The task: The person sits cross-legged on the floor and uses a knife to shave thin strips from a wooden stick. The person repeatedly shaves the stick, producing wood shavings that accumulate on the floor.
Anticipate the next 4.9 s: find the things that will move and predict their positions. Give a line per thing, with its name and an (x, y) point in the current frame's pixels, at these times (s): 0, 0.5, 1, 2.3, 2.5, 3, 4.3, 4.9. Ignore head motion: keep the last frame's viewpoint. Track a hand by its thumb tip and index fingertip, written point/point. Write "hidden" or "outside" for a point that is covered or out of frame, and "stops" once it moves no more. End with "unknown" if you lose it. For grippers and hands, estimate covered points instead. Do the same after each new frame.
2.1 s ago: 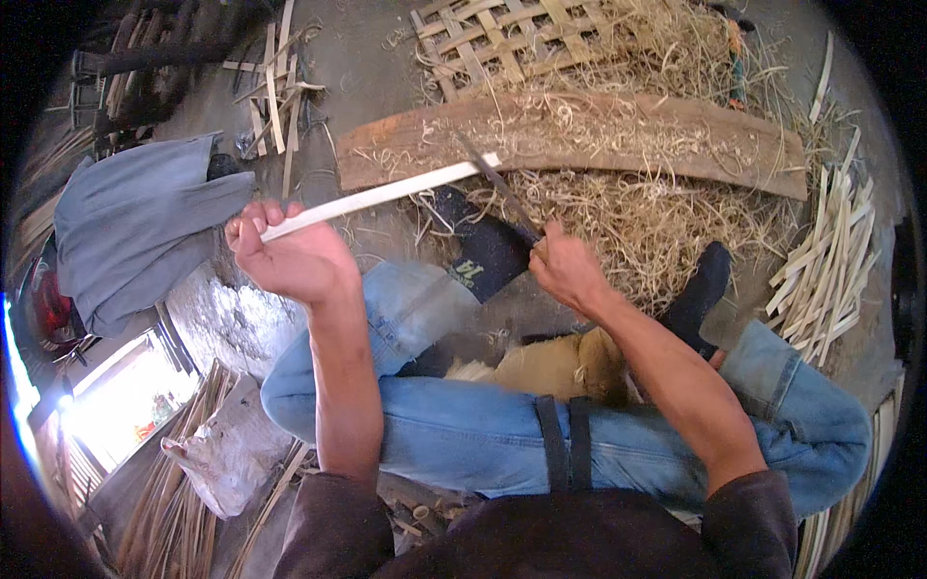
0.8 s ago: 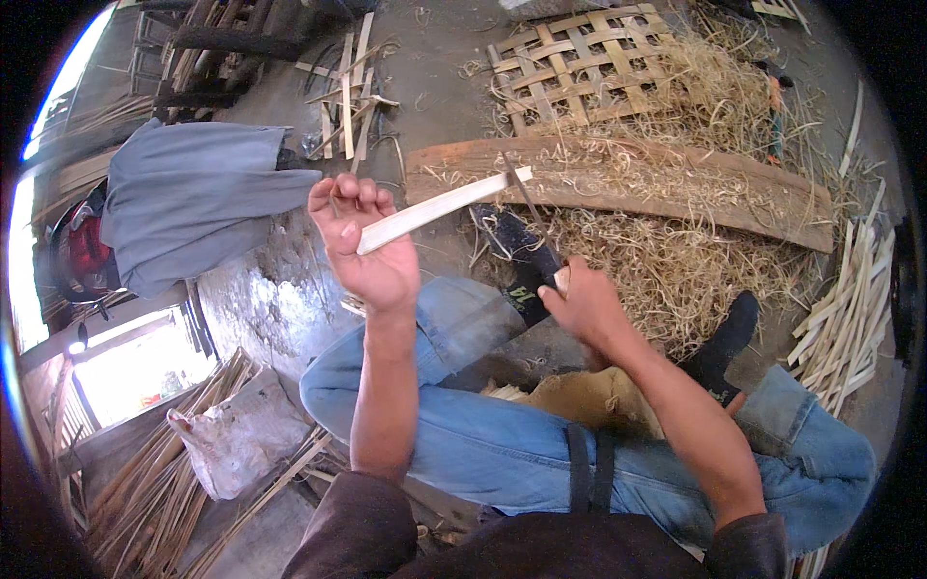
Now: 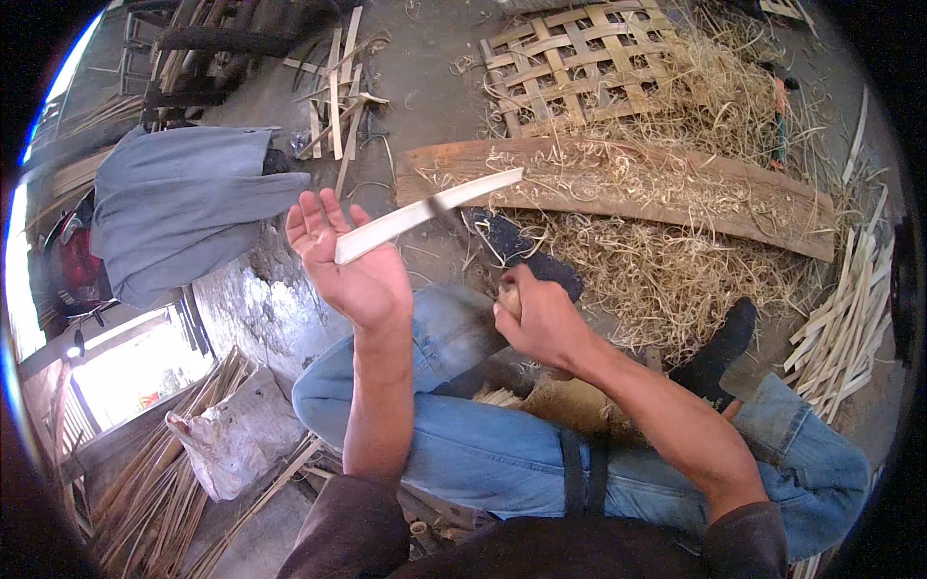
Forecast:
pale flat wooden strip: (426, 210) (437, 213) (441, 212) (474, 231) (474, 230) (468, 219) (451, 222) (457, 219)
long knife with wooden handle: (475, 253) (501, 231) (535, 223) (537, 248) (581, 234) (582, 227) (471, 267) (519, 245)
left hand: (322, 229)/(296, 203) (319, 239)/(303, 209) (326, 241)/(310, 210) (361, 265)/(349, 248) (359, 264)/(348, 247) (333, 240)/(324, 229) (336, 223)/(325, 193) (323, 223)/(318, 230)
right hand: (500, 306)/(516, 289) (527, 281)/(537, 262) (555, 268)/(566, 252) (565, 299)/(577, 279) (589, 283)/(603, 266) (582, 283)/(601, 269) (483, 339)/(502, 310) (551, 286)/(564, 272)

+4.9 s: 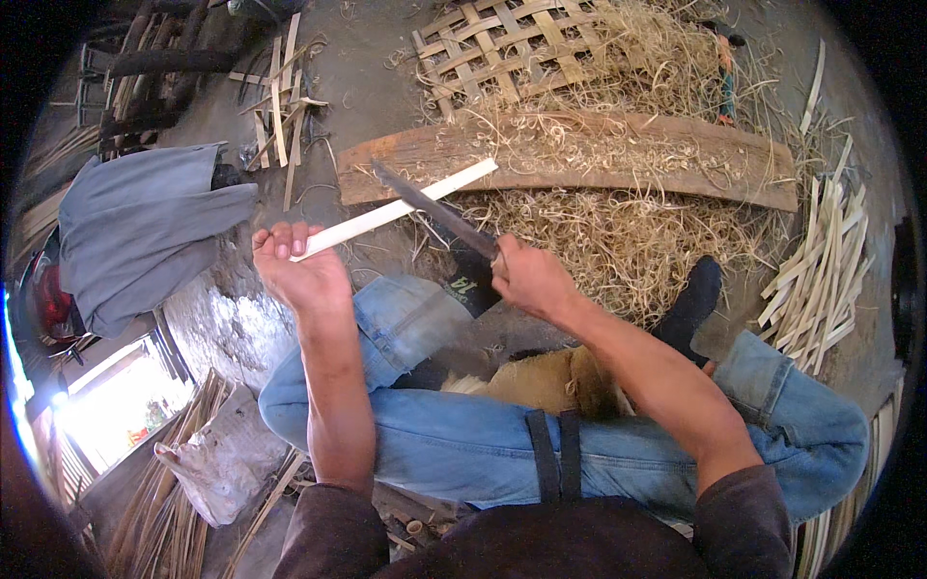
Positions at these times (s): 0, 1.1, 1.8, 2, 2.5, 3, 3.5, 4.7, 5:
pale flat wooden strip: (394, 210) (447, 218) (541, 303) (542, 307) (525, 305) (516, 310) (518, 301) (614, 279) (607, 222)
long knife with wooden handle: (463, 230) (603, 153) (647, 225) (594, 266) (650, 201) (646, 204) (629, 233) (741, 188) (745, 169)
left hand: (266, 229)/(261, 237) (295, 256)/(288, 258) (553, 280)/(560, 290) (552, 288)/(556, 302) (525, 281)/(547, 289) (521, 292)/(563, 295) (526, 293)/(557, 294) (551, 309)/(576, 303) (544, 298)/(551, 302)
right hand: (500, 268)/(513, 252) (553, 172)/(571, 167) (635, 274)/(650, 238) (647, 292)/(660, 261) (664, 263)/(686, 242) (649, 282)/(679, 266) (657, 283)/(686, 272) (687, 203)/(693, 206) (703, 196)/(711, 191)

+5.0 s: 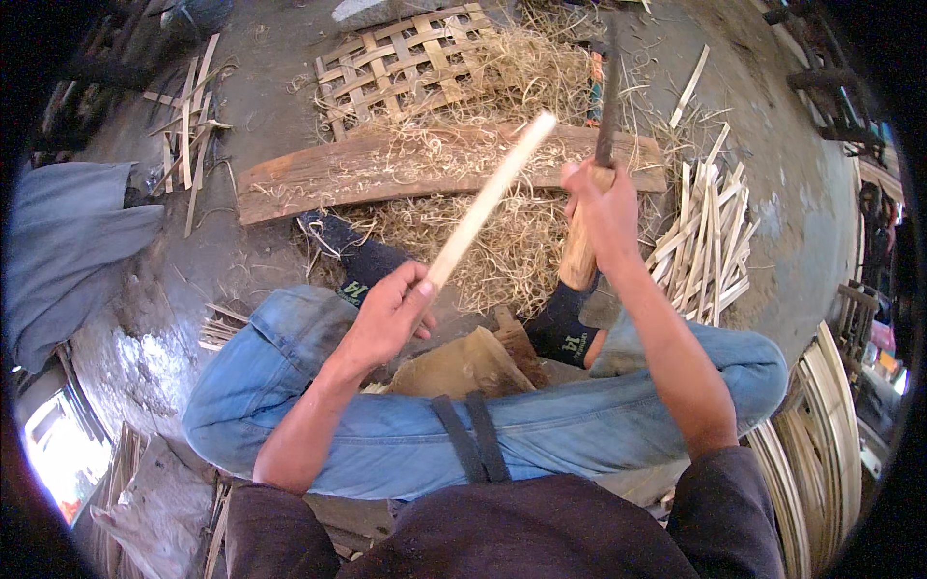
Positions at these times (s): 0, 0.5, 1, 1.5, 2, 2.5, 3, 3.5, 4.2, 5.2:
pale flat wooden strip: (481, 211) (455, 186) (453, 212) (508, 221) (461, 187) (502, 214) (468, 250) (450, 216) (447, 213) (434, 204)
long knife with wooden handle: (603, 152) (519, 165) (516, 199) (567, 180) (487, 235) (585, 166) (524, 201) (502, 193) (540, 162) (512, 211)
left hand: (431, 282)/(437, 289) (408, 267)/(434, 274) (404, 252)/(448, 271) (440, 293)/(455, 304) (408, 274)/(419, 300) (422, 297)/(430, 322) (442, 299)/(446, 305) (411, 276)/(416, 269) (413, 271)/(422, 282) (397, 272)/(408, 291)
right hand: (564, 178)/(574, 175) (551, 201)/(570, 187) (488, 243)/(503, 228) (522, 213)/(537, 201) (512, 286)/(521, 264) (562, 189)/(568, 188) (507, 248)/(521, 233) (543, 224)/(553, 209) (550, 215)/(569, 197) (532, 257)/(535, 248)

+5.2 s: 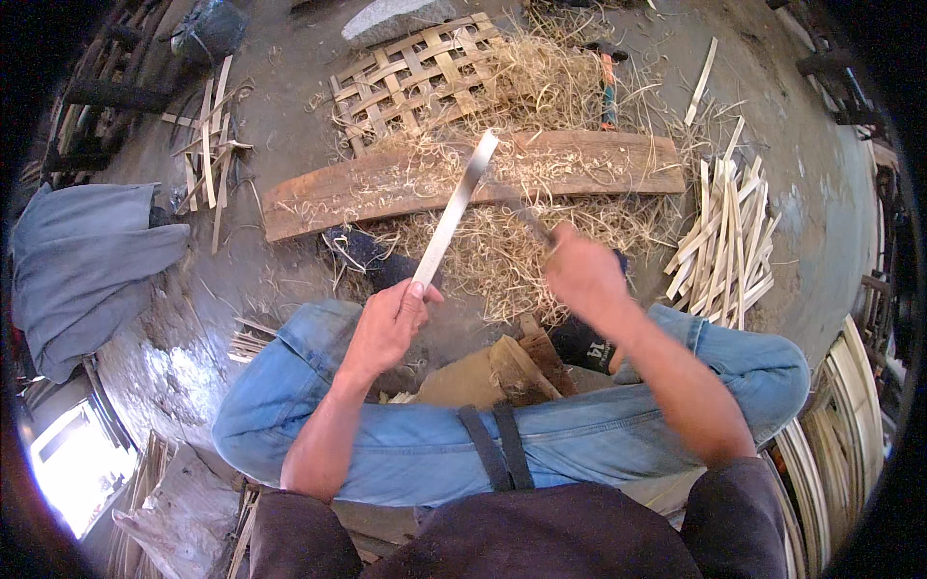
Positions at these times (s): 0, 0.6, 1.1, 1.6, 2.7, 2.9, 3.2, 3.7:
pale flat wooden strip: (452, 217) (467, 279) (454, 245) (445, 236) (443, 219) (436, 222) stops
long knife with wooden handle: (530, 220) (526, 175) (439, 287) (504, 222) (424, 371) (450, 264) (471, 284) (526, 199)
left hand: (419, 285)/(430, 304) (444, 304)/(458, 312) (430, 287)/(442, 303) (416, 278)/(419, 314) (409, 271)/(411, 303) (404, 272)/(406, 302) (407, 278)/(402, 305) (419, 276)/(415, 282)
right hand: (552, 265)/(555, 256) (544, 222)/(563, 189) (517, 309)/(521, 285) (556, 247)/(565, 232) (498, 382)/(506, 365) (509, 306)/(518, 292) (531, 294)/(537, 284) (552, 256)/(562, 243)

